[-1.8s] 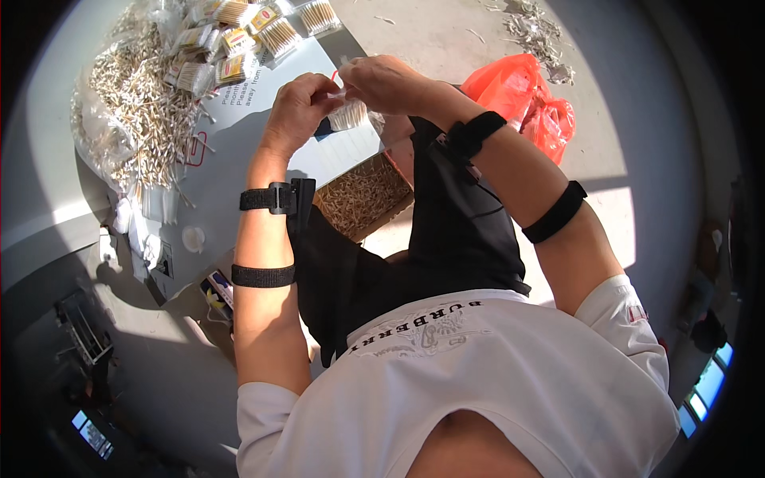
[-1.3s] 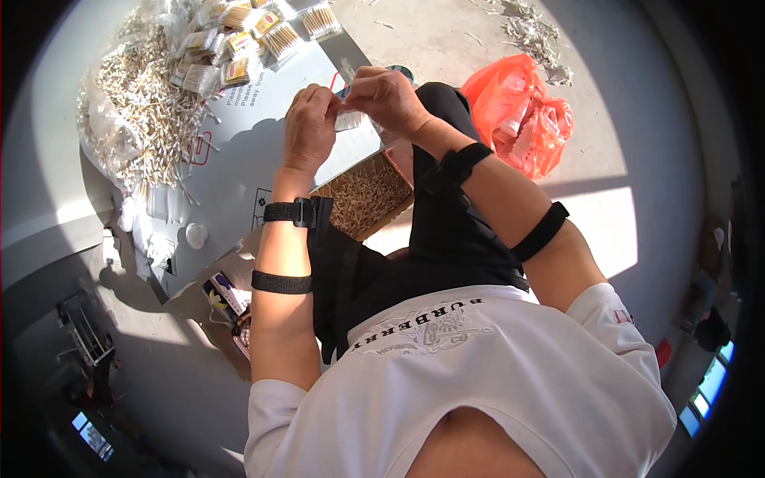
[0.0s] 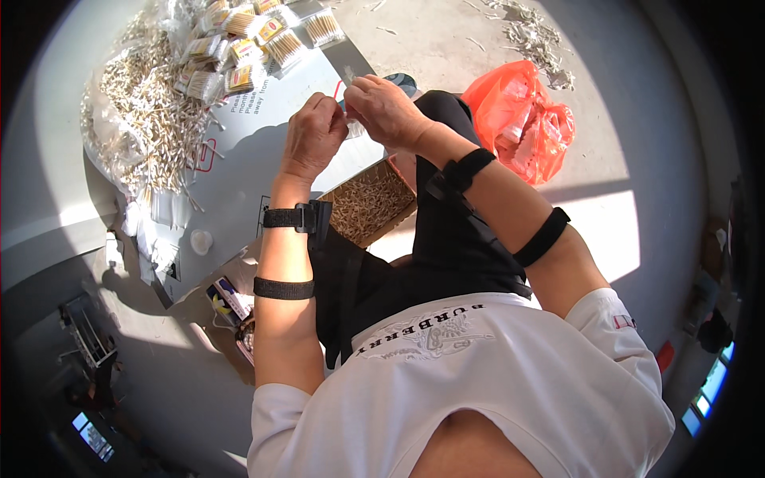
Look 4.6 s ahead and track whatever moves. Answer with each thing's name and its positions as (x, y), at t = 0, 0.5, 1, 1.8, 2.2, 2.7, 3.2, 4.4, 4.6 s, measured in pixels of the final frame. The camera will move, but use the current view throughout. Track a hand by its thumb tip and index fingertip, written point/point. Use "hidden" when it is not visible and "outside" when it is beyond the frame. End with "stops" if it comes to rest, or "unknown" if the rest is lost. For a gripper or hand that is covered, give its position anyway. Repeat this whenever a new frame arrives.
small clear zip bag of cotton swabs: (353, 125) (351, 124) (349, 124) (351, 125) (348, 117) (352, 121) (343, 125) (346, 146) (360, 160)
left hand: (339, 118)/(338, 114) (330, 117)/(330, 110) (339, 115)/(333, 113) (345, 114)/(340, 112) (343, 111)/(335, 112) (340, 111)/(331, 113) (354, 137)/(344, 113) (360, 198)/(360, 192) (371, 212)/(335, 196)
right hand: (352, 111)/(350, 106) (354, 113)/(355, 107) (358, 110)/(359, 105) (351, 115)/(352, 112) (350, 109)/(354, 103) (348, 109)/(353, 105) (351, 116)/(357, 111) (365, 183)/(354, 166) (367, 191)/(360, 172)

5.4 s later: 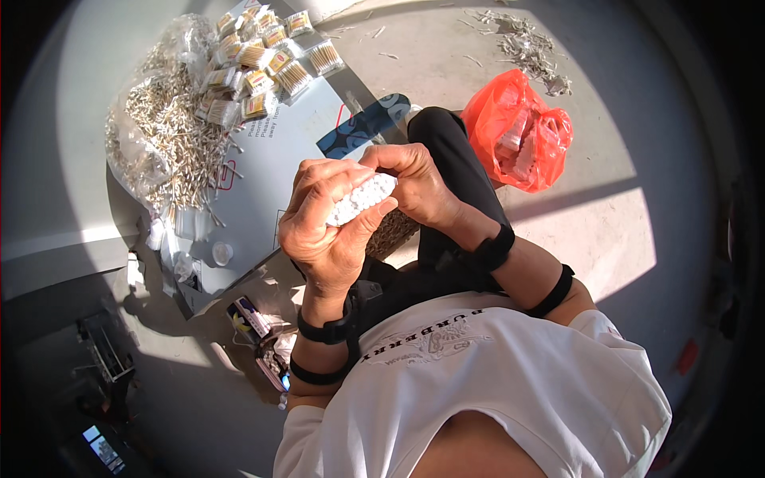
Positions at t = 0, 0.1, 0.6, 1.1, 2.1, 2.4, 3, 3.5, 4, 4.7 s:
small clear zip bag of cotton swabs: (361, 198) (363, 202) (362, 205) (360, 208) (354, 206) (341, 189) (341, 183) (339, 163) (342, 166) (338, 158)
left hand: (398, 198)/(365, 174) (399, 199)/(367, 178) (399, 204)/(368, 181) (397, 209)/(364, 183) (387, 200)/(358, 182) (352, 185)/(325, 171) (332, 178)/(320, 159) (343, 168)/(337, 154) (338, 161)/(334, 157) (331, 147)/(325, 151)
right hand: (357, 192)/(358, 188) (357, 191)/(358, 187) (356, 194)/(357, 190) (354, 199)/(356, 194) (356, 203)/(357, 195) (364, 195)/(363, 192) (361, 161)/(364, 164) (347, 153)/(350, 150) (344, 160)/(340, 156) (340, 143)/(343, 138)

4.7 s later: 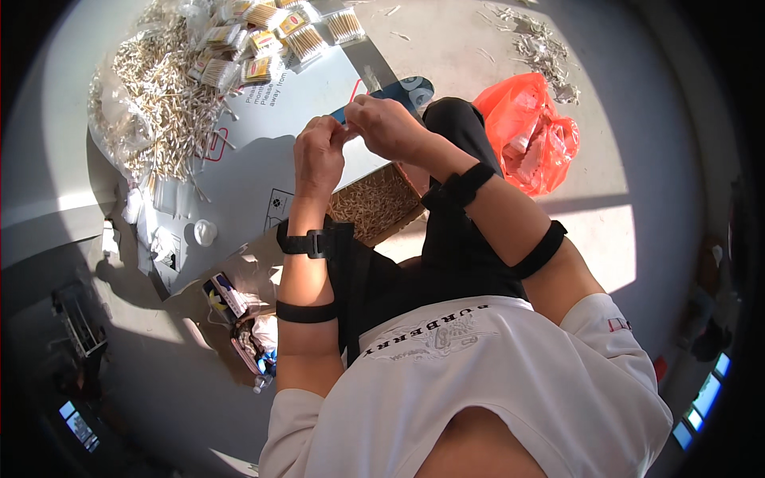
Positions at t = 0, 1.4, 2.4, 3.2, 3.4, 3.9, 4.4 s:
left hand: (344, 125)/(337, 129) (340, 130)/(341, 125) (347, 135)/(339, 121) (347, 134)/(340, 123) (346, 133)/(340, 123) (343, 138)/(337, 124) (342, 141)/(340, 140)
right hand: (354, 122)/(358, 118) (341, 129)/(345, 124) (350, 138)/(342, 123) (353, 131)/(347, 118) (351, 132)/(348, 120) (354, 132)/(347, 123) (362, 134)/(362, 131)

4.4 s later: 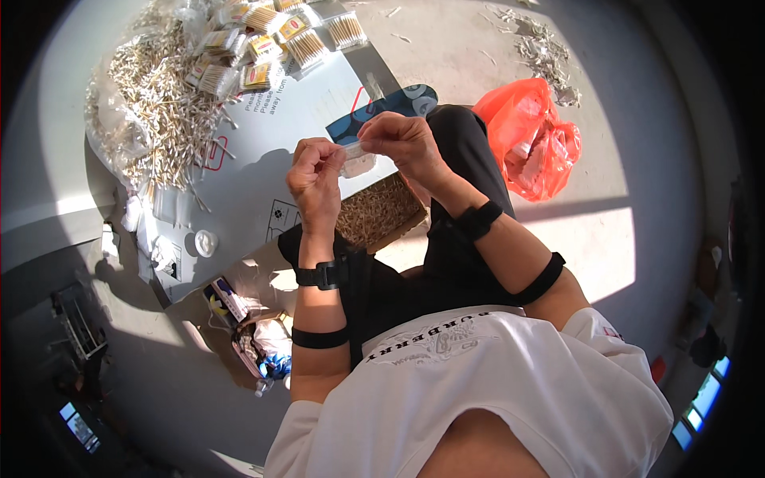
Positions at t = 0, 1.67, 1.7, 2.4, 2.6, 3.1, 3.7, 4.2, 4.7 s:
small clear zip bag of cotton swabs: (356, 160) (355, 192) (357, 194) (382, 212) (383, 213) (389, 226) (395, 235) stops
left hand: (342, 152)/(340, 151) (370, 198)/(350, 172) (374, 202)/(353, 175) (405, 212)/(385, 183) (410, 212)/(388, 187) (417, 220)/(395, 198) (420, 233)/(401, 209) (420, 230)/(412, 209) (414, 235)/(399, 207)
right hand: (363, 144)/(363, 142) (386, 199)/(365, 157) (383, 207)/(358, 156) (383, 223)/(359, 178) (379, 224)/(360, 180) (379, 229)/(366, 189) (378, 240)/(368, 195) (383, 220)/(372, 194) (384, 219)/(372, 192)

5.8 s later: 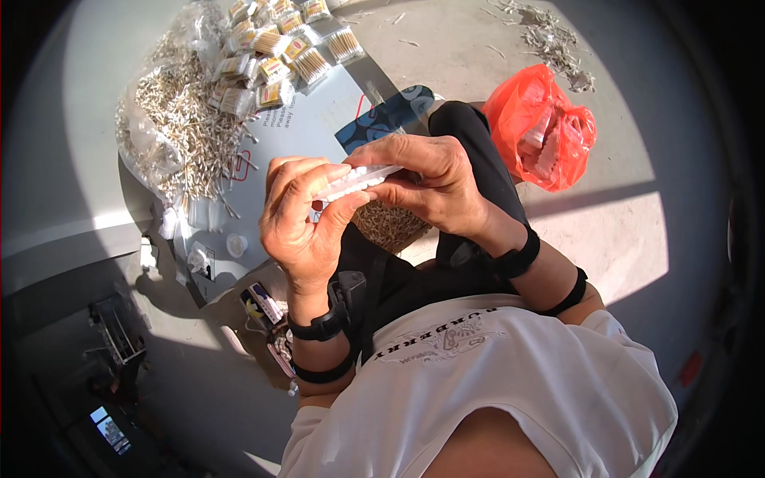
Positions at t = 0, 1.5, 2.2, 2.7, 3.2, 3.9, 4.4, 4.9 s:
small clear zip bag of cotton swabs: (354, 184) (352, 176) (347, 179) (349, 189) (357, 191) (367, 202) (360, 203) (361, 189)
left hand: (375, 192)/(342, 170) (361, 190)/(341, 169) (349, 192)/(332, 167) (363, 185)/(344, 162) (369, 187)/(344, 170) (391, 203)/(364, 178) (366, 202)/(337, 177) (366, 195)/(339, 171)
right hand: (369, 193)/(355, 161) (379, 159)/(374, 163) (378, 195)/(378, 184) (379, 200)/(376, 183) (373, 205)/(359, 170) (380, 210)/(363, 179) (376, 217)/(359, 172) (369, 213)/(362, 175)

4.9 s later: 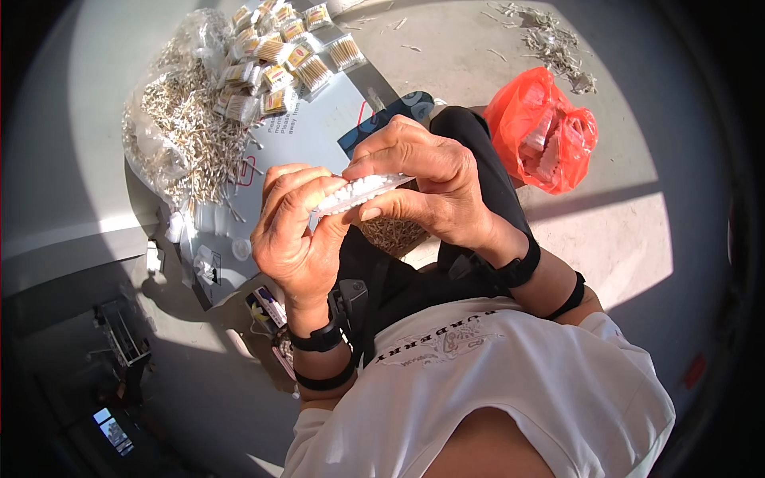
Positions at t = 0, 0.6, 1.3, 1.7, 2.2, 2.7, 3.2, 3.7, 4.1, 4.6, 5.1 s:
small clear zip bag of cotton swabs: (357, 195) (355, 199) (346, 202) (341, 202) (351, 193) (347, 168) (356, 165) (361, 160) (361, 160) (357, 157) (360, 162)
left hand: (363, 200)/(336, 178) (366, 197)/(361, 174) (367, 198)/(360, 178) (366, 192)/(355, 170) (365, 195)/(356, 175) (358, 171)/(351, 154) (354, 163)/(350, 158) (353, 151)/(345, 154) (356, 153)/(347, 160) (345, 156)/(344, 153) (347, 155)/(345, 155)
right hand: (365, 217)/(358, 182) (362, 227)/(354, 184) (355, 227)/(345, 190) (354, 203)/(346, 195) (381, 193)/(353, 180) (364, 161)/(358, 156) (363, 158)/(362, 155) (360, 149)/(364, 142) (361, 150)/(371, 145) (366, 147)/(366, 144) (369, 149)/(372, 145)

